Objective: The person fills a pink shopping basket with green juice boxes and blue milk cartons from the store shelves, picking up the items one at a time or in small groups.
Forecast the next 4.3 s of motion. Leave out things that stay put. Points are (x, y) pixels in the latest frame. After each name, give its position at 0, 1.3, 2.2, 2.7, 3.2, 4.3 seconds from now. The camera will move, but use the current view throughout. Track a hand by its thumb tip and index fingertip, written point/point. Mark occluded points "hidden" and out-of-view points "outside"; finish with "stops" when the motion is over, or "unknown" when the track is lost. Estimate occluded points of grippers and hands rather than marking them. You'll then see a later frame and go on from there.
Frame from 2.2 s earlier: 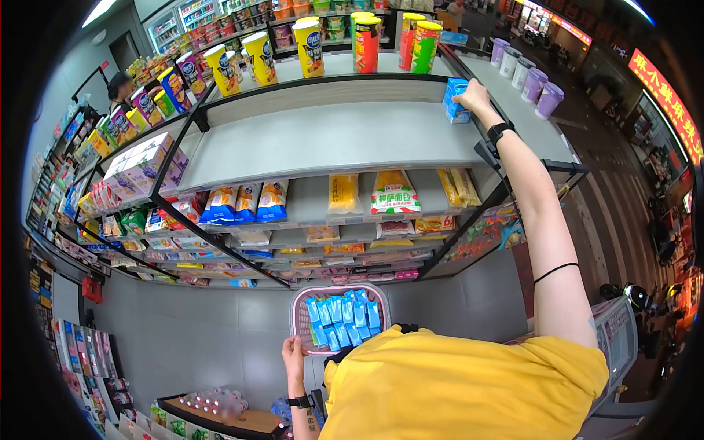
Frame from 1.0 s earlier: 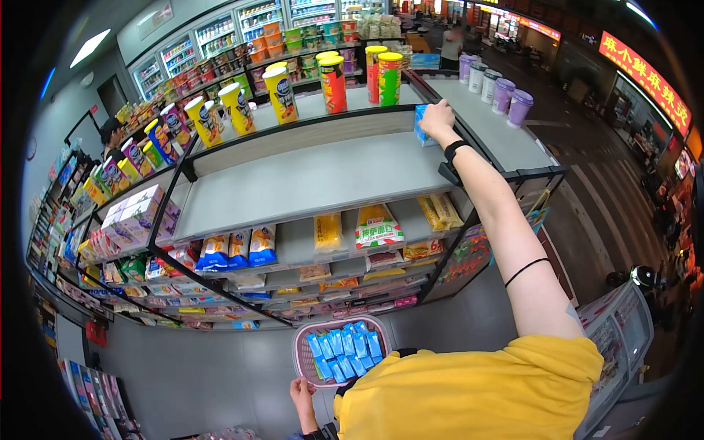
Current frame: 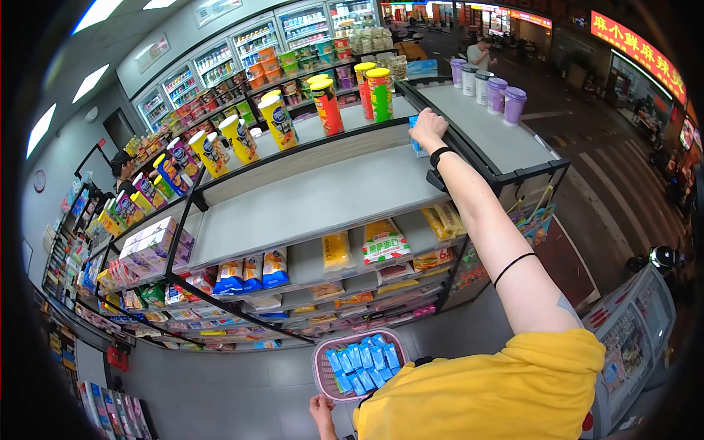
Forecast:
blue milk carton: (344, 361) (344, 361) (344, 361) (344, 361) (350, 354) (385, 304)
left hand: (321, 395)/(324, 397) (324, 399)/(327, 400) (344, 383)/(334, 379) (369, 359)/(352, 339) (355, 359)/(342, 344) (356, 368)/(344, 353)
right hand: (416, 129)/(428, 117) (410, 130)/(429, 115) (435, 353)/(441, 354) (468, 400)/(471, 397) (463, 410)/(465, 406) (390, 308)/(391, 291)

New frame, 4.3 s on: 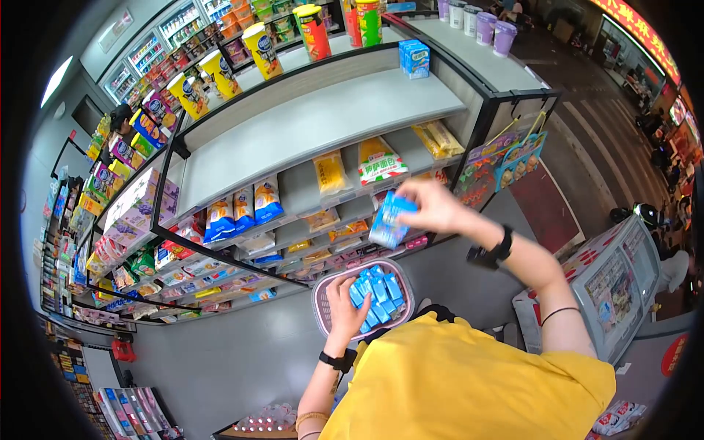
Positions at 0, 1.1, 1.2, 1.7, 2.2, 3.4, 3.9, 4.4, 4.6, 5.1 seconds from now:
blue milk carton: (392, 220) (424, 74) (424, 74) (421, 67) (419, 66) (415, 66) stops
left hand: (367, 295)/(354, 278) (353, 342)/(343, 338) (352, 341)/(342, 337) (353, 347)/(343, 344) (355, 349)/(345, 346) stops
right hand: (402, 218)/(401, 201) (418, 72)/(423, 59) (421, 72)/(424, 61) (415, 62)/(421, 50) (413, 62)/(422, 53) (410, 58)/(423, 42) (408, 59)/(422, 43) (413, 61)/(421, 43) (413, 60)/(422, 42) (400, 43)/(413, 26)

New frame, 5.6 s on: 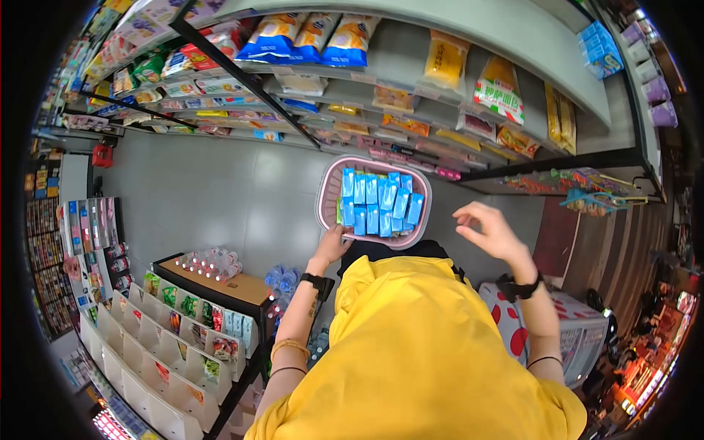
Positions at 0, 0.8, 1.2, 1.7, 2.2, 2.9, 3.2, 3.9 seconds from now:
blue milk carton: (372, 188) (380, 188) (383, 195) (428, 224) (509, 216) (612, 84) (608, 74) (606, 69)
left hand: (349, 241)/(347, 231) (386, 210)/(401, 178) (386, 215)/(381, 173) (423, 263)/(434, 194) (437, 245)/(436, 189) (399, 221)/(388, 203) (386, 225)/(376, 209) (373, 227)/(364, 214)
right hand: (462, 230)/(460, 218) (434, 319)/(436, 317) (445, 265)/(449, 258) (459, 219)/(434, 192) (528, 214)/(522, 183) (618, 80)/(635, 81) (607, 72)/(629, 70) (599, 70)/(629, 67)

